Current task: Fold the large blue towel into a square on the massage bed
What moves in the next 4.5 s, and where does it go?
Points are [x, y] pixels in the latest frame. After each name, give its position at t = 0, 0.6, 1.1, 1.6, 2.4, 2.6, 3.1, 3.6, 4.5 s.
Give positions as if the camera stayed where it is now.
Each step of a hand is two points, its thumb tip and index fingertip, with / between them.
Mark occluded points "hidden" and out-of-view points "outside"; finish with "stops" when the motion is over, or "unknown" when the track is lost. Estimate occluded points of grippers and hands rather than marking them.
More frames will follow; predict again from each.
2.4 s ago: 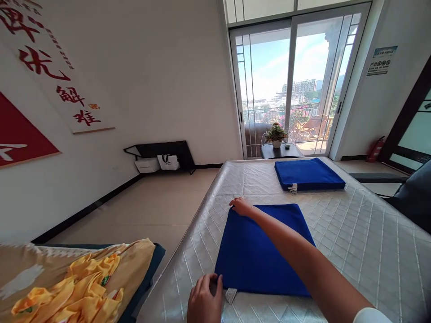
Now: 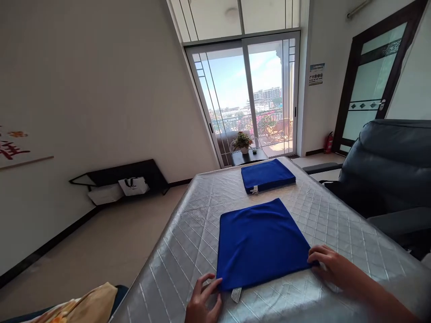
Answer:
blue square towel: [259, 244] [263, 246] [266, 256] [247, 194] [257, 240] stops
right hand: [313, 265]/[306, 267] [321, 243]/[309, 238] [304, 179]/[299, 179] [296, 185]/[289, 184] [312, 262]/[303, 261] [313, 266]/[304, 266] [284, 243]/[279, 229] [281, 244]/[282, 227] [276, 223]/[277, 211]

